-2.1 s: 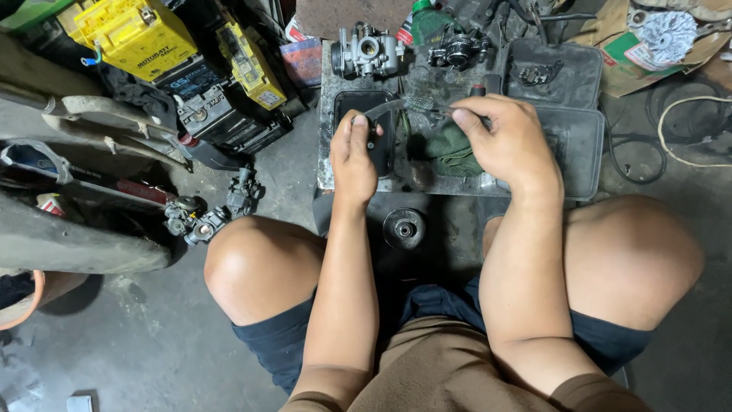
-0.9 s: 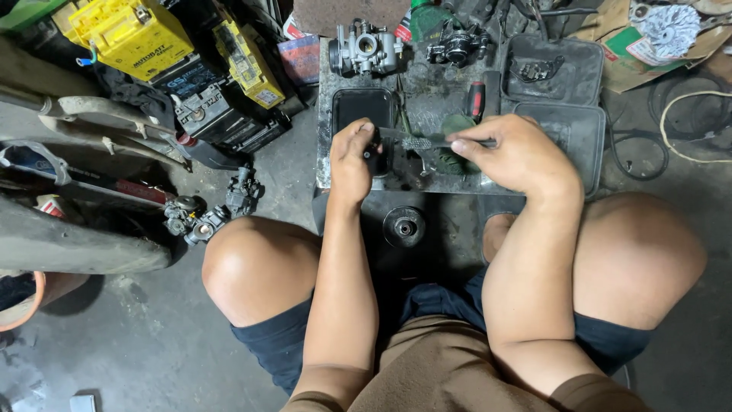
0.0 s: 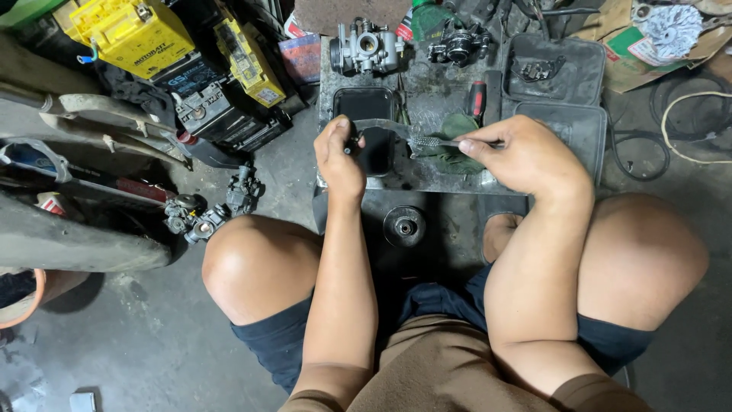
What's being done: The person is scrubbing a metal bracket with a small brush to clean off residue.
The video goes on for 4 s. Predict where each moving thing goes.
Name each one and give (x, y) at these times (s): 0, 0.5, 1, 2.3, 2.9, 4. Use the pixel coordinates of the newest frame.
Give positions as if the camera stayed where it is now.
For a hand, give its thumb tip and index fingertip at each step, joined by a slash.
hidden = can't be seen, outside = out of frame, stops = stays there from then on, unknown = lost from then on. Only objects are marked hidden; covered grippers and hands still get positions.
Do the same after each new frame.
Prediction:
curved metal bracket: (376, 124) (367, 112) (363, 107) (364, 109) (382, 126) (424, 163)
small wire brush with green handle: (451, 143) (446, 130) (442, 119) (444, 121) (440, 128) (432, 142)
left hand: (345, 121)/(355, 140) (327, 121)/(339, 136) (321, 118)/(336, 134) (324, 121)/(340, 135) (364, 122)/(372, 143) (384, 119)/(401, 146)
right hand: (469, 148)/(460, 143) (465, 134)/(456, 133) (458, 123)/(443, 124) (460, 123)/(445, 128) (456, 132)/(445, 130) (446, 149)/(435, 143)

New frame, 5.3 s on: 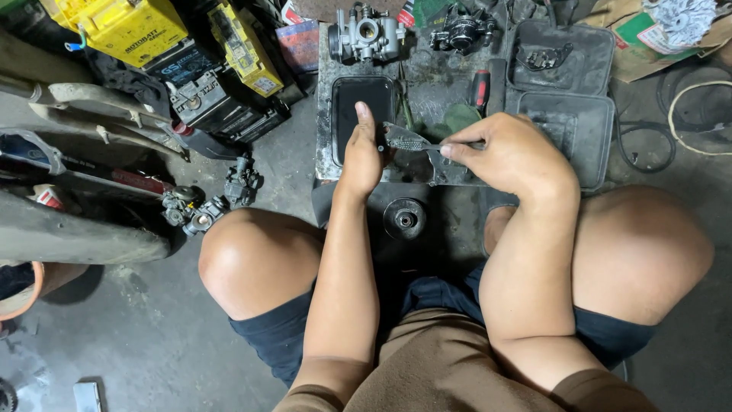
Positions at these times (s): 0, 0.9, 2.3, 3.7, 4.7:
curved metal bracket: (416, 141) (414, 141) (350, 83) (333, 74) (319, 64)
small wire brush with green handle: (432, 147) (428, 145) (403, 126) (389, 125) (379, 151)
left hand: (362, 100)/(385, 121) (366, 101)/(386, 119) (302, 106)/(325, 109) (289, 104)/(334, 111) (294, 109)/(328, 95)
right hand: (451, 152)/(443, 147) (439, 147)/(429, 141) (418, 142)/(412, 130) (406, 144)/(401, 118) (391, 152)/(394, 112)

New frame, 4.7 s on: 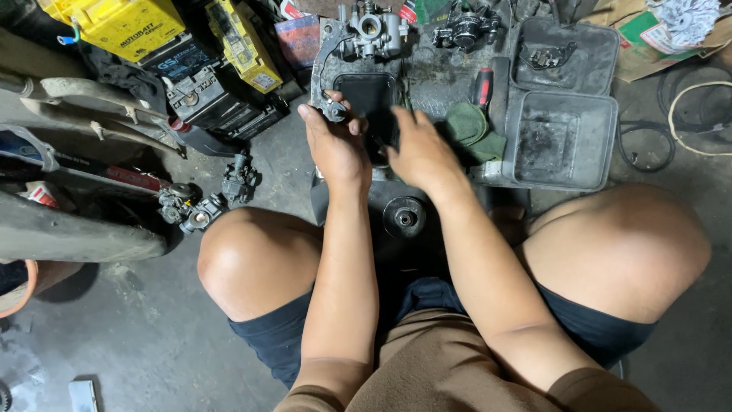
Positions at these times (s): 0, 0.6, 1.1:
curved metal bracket: (321, 62) (330, 66) (342, 65)
green cloth: (471, 132) (450, 131) (461, 129)
left hand: (296, 107)/(330, 93) (306, 104)/(341, 93) (316, 102)/(350, 93)
right hand: (393, 151)/(396, 111) (464, 125)/(481, 118) (468, 110)/(473, 108)

